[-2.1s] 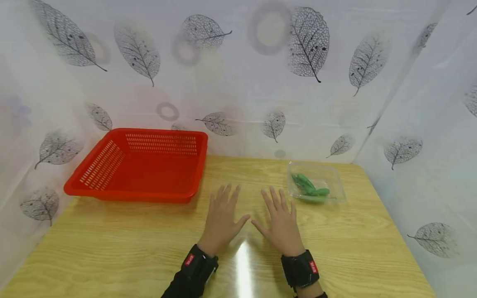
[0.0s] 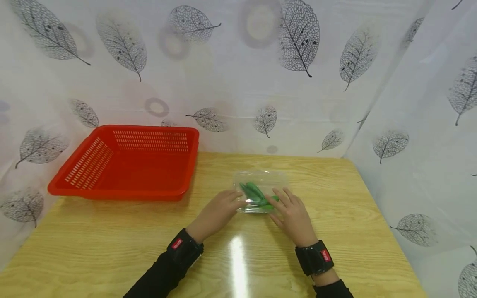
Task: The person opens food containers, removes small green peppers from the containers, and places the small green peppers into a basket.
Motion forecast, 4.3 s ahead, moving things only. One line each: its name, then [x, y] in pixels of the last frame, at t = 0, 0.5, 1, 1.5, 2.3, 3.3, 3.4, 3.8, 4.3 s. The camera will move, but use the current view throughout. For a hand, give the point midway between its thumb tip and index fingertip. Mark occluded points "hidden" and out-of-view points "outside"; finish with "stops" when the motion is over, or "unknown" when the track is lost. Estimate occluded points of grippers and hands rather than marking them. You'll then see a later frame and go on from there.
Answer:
clear plastic clamshell container: [261, 191] [249, 194] [249, 193] [248, 194] [247, 194] [249, 190] [250, 190] [248, 188] [242, 189]
left hand: [243, 208] [230, 211] [220, 205] [219, 209] [220, 207] [233, 209] [233, 206] [230, 203] [240, 211]
right hand: [267, 207] [256, 212] [227, 209] [222, 206] [224, 209] [247, 214] [245, 214] [240, 209] [258, 209]

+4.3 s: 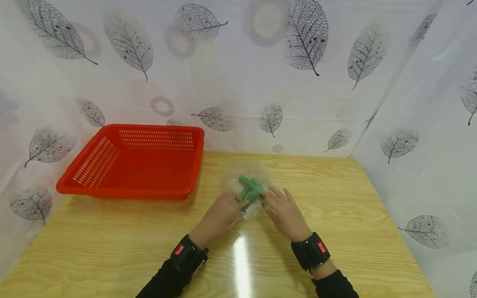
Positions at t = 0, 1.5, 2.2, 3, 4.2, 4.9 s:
clear plastic clamshell container: [248, 189] [253, 194] [253, 193] [255, 193] stops
left hand: [245, 211] [239, 203] [230, 200] stops
right hand: [264, 209] [268, 213] [248, 206] [243, 204] [236, 208] [238, 206]

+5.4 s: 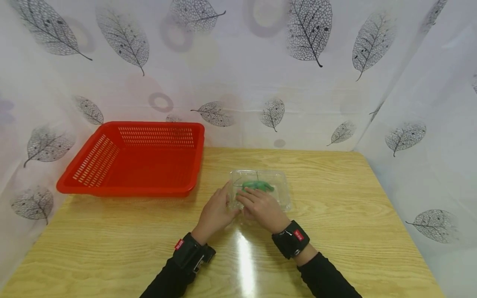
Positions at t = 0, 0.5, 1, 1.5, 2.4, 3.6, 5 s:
left hand: [235, 195] [232, 194] [235, 194] [238, 194] [239, 195] [235, 202] [235, 205]
right hand: [240, 203] [241, 204] [257, 204] [269, 204] [276, 202] [289, 183] [286, 174]

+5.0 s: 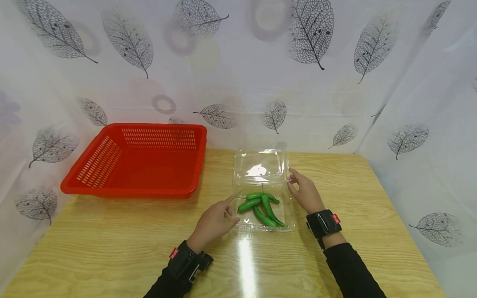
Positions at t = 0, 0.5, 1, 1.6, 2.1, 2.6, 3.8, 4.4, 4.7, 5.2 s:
clear plastic clamshell container: [262, 195] [261, 196] [260, 196] [258, 201] [259, 200] [255, 199] stops
small green pepper: [268, 209] [268, 209] [268, 209] [268, 209] [268, 209] [266, 219] [270, 219] [266, 213] [264, 210] [252, 201]
left hand: [237, 207] [237, 208] [237, 208] [233, 213] [257, 213] [263, 217] [262, 221] [258, 215] [254, 212] [243, 201]
right hand: [288, 176] [287, 181] [268, 208] [265, 239] stops

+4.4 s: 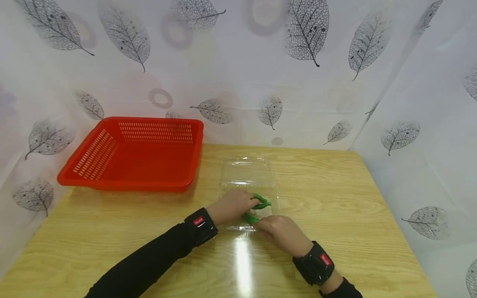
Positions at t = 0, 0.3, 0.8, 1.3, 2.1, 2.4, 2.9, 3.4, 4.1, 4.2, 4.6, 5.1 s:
small green pepper: [260, 206] [258, 203] [246, 194] [217, 173] [180, 142] [178, 136] [174, 136] [174, 142] [179, 152] stops
left hand: [253, 209] [249, 206] [238, 195] [212, 177] [178, 147] [176, 141] [171, 139] [171, 145] [175, 154] [175, 155] [173, 157] [174, 159]

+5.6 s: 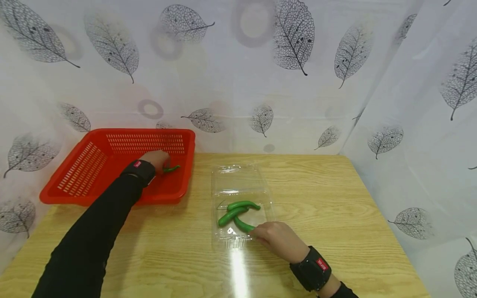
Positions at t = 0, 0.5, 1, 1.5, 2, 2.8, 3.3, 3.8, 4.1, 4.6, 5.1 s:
left hand: [164, 171] [163, 172] [163, 173] [165, 173] [166, 167] [186, 166] [221, 193] [238, 218] [243, 225] [247, 228] [251, 227]

